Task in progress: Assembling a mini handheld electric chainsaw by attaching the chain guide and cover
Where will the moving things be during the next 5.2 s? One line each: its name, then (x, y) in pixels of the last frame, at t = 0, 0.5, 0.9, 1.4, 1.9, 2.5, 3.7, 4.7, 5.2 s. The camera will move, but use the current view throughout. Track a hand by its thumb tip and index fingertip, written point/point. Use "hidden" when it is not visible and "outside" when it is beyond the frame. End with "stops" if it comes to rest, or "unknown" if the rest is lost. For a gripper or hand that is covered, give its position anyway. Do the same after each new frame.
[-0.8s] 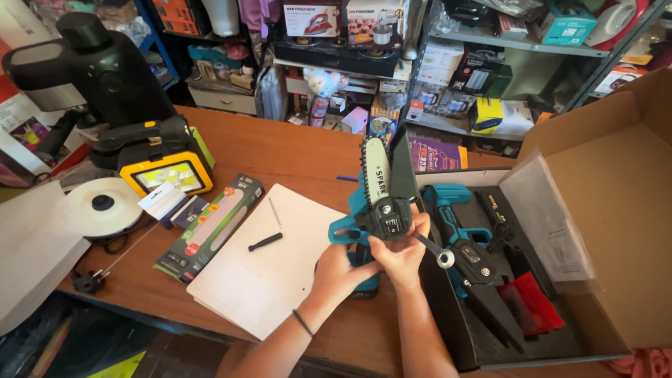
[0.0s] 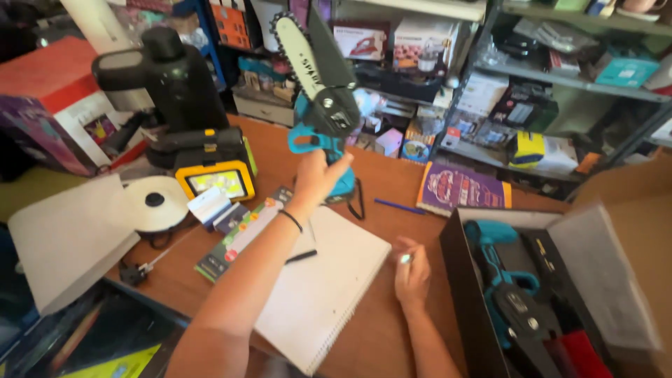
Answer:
teal and black mini chainsaw with white bar: (330, 113) (317, 110) (295, 120) (288, 127) (283, 123) stops
small metal socket wrench: (405, 259) (394, 263) (392, 262) (395, 261) (399, 257) (397, 253) (397, 254) (411, 231) (414, 234)
left hand: (351, 156)/(331, 173) (334, 137)/(313, 150) (311, 147)/(291, 158) (303, 153)/(293, 158) (274, 135)/(246, 115) (259, 84)/(260, 88) (284, 114)/(272, 99) (298, 263)/(296, 248) (309, 257)/(294, 254)
right hand: (408, 253)/(403, 247) (396, 259)/(395, 260) (394, 256)/(394, 262) (394, 253)/(395, 260) (397, 251)/(391, 255) (397, 250)/(390, 249) (397, 252)/(390, 249) (409, 250)/(407, 254) (413, 257)/(417, 241)

